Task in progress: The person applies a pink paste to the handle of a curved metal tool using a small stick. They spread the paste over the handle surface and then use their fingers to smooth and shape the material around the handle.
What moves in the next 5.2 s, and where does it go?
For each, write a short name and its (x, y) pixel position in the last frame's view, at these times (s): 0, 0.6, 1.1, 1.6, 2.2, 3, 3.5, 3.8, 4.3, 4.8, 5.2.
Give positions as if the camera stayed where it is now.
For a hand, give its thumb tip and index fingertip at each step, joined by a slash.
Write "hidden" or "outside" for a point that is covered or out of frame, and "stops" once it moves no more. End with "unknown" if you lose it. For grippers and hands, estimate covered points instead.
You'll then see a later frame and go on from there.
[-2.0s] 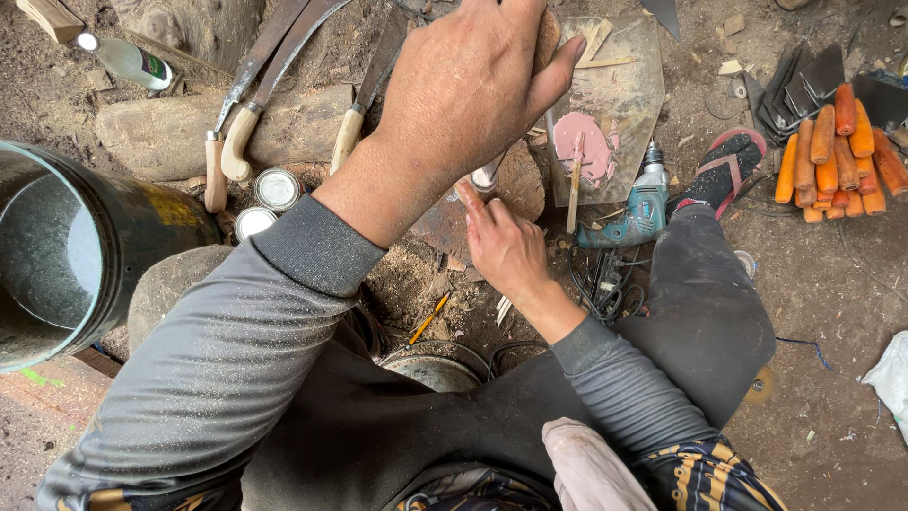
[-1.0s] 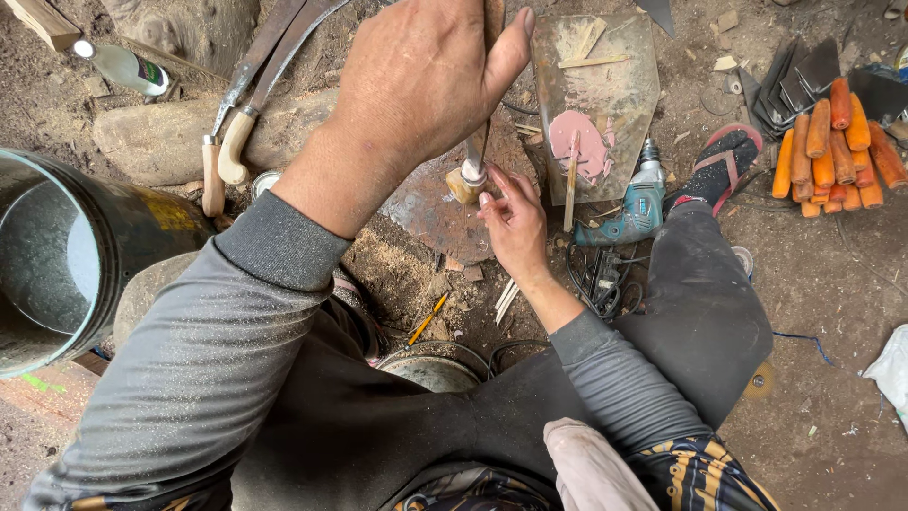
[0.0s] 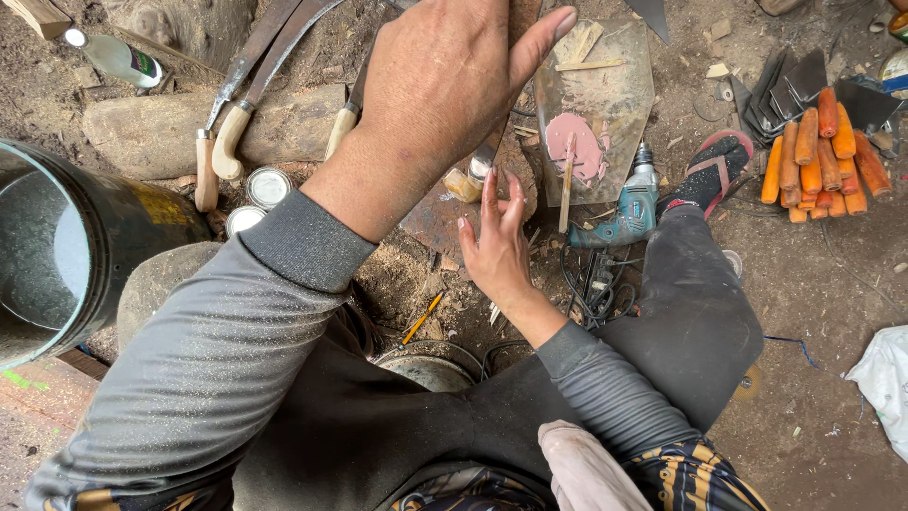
left hand: (565, 28)/(490, 13) (568, 36)/(501, 4) (569, 47)/outside (559, 49)/outside (559, 52)/outside (512, 52)/outside (521, 55)/(514, 3) (515, 56)/outside (514, 50)/outside (538, 48)/outside (549, 36)/outside
right hand: (463, 223)/(495, 169) (498, 211)/(512, 207) (492, 214)/(476, 176) (495, 213)/(471, 179) (498, 210)/(470, 176) (479, 216)/(487, 170) (473, 203)/(482, 161) (472, 204)/(483, 160) (479, 205)/(481, 171) (481, 212)/(488, 175) (478, 216)/(488, 180)

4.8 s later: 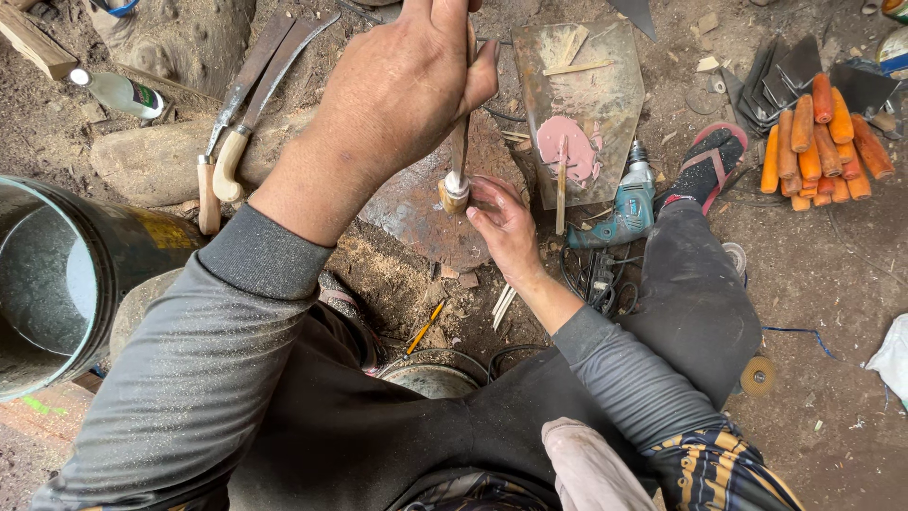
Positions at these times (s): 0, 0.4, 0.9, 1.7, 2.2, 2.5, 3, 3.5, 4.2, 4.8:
curved blade with pink-smeared wooden handle: (458, 156) (456, 157) (457, 160) (452, 160) (452, 156) (455, 154) (456, 155) (452, 154) (445, 135) (402, 194)
left hand: (492, 50)/outside (501, 38)/outside (520, 34)/outside (524, 25)/outside (518, 22)/outside (518, 21)/outside (514, 24)/outside (512, 21)/outside (463, 1)/outside outside
right hand: (467, 216)/(472, 179) (465, 220)/(472, 184) (463, 221)/(472, 184) (453, 226)/(476, 174) (469, 221)/(482, 175) (452, 231)/(478, 178) (456, 225)/(488, 173) (460, 223)/(478, 172) (454, 217)/(466, 155) (428, 273)/(411, 238)

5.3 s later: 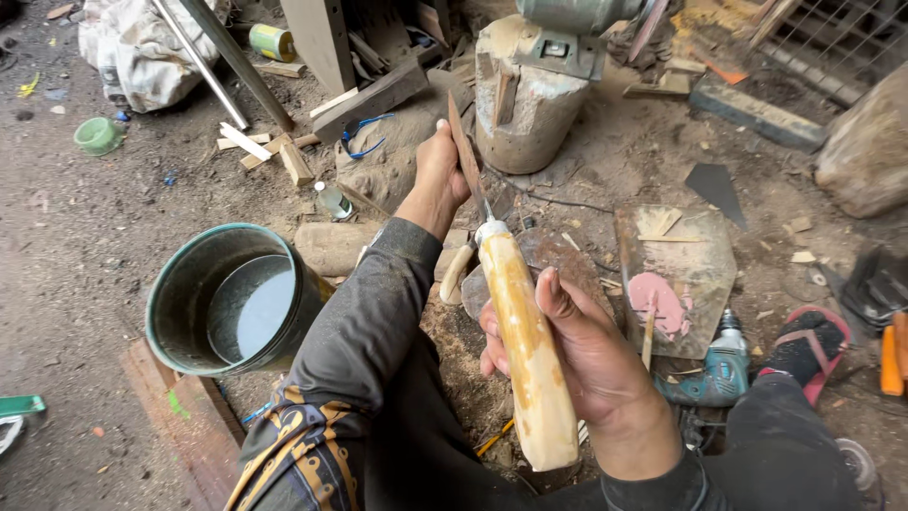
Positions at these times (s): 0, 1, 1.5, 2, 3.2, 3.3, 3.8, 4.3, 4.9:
curved blade with pink-smeared wooden handle: (488, 219) (457, 237) (457, 208) (470, 200) (490, 176) (493, 173) (491, 192) (487, 230) (488, 236)
left hand: (440, 118)/(465, 121) (439, 93)/(477, 113) (427, 112)/(448, 117) (418, 101)/(440, 106) (431, 76)/(483, 82) (432, 79)/(485, 84) (438, 78)/(483, 84) (440, 84)/(464, 105) (441, 82)/(469, 107)
right hand: (554, 272)/(487, 291) (479, 315)/(472, 307) (509, 270)/(457, 276) (529, 266)/(477, 274) (540, 246)/(488, 272) (543, 243)/(490, 270) (542, 265)/(490, 288) (514, 290)/(480, 310) (514, 287)/(480, 310)

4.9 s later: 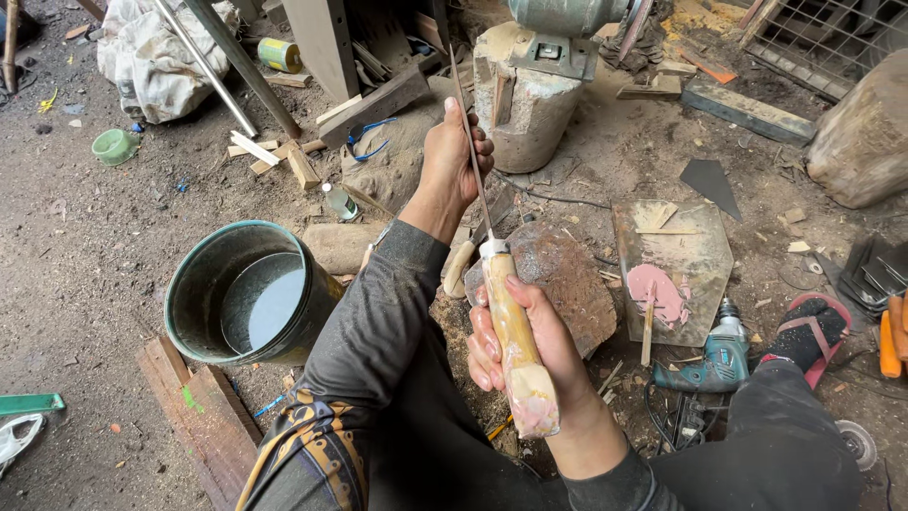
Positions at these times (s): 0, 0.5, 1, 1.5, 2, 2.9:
curved blade with pink-smeared wooden handle: (491, 236) (493, 212) (490, 233) (502, 215) (519, 182) (482, 178)
left hand: (446, 97)/(471, 118) (446, 94)/(471, 118) (447, 90)/(474, 117) (470, 97)/(491, 118) (484, 91)/(507, 108) (442, 99)/(461, 107)
right hand: (514, 278)/(483, 300) (525, 252)/(495, 282) (504, 282)/(484, 305) (544, 246)/(492, 281) (584, 210)/(514, 248) (529, 270)/(505, 237)

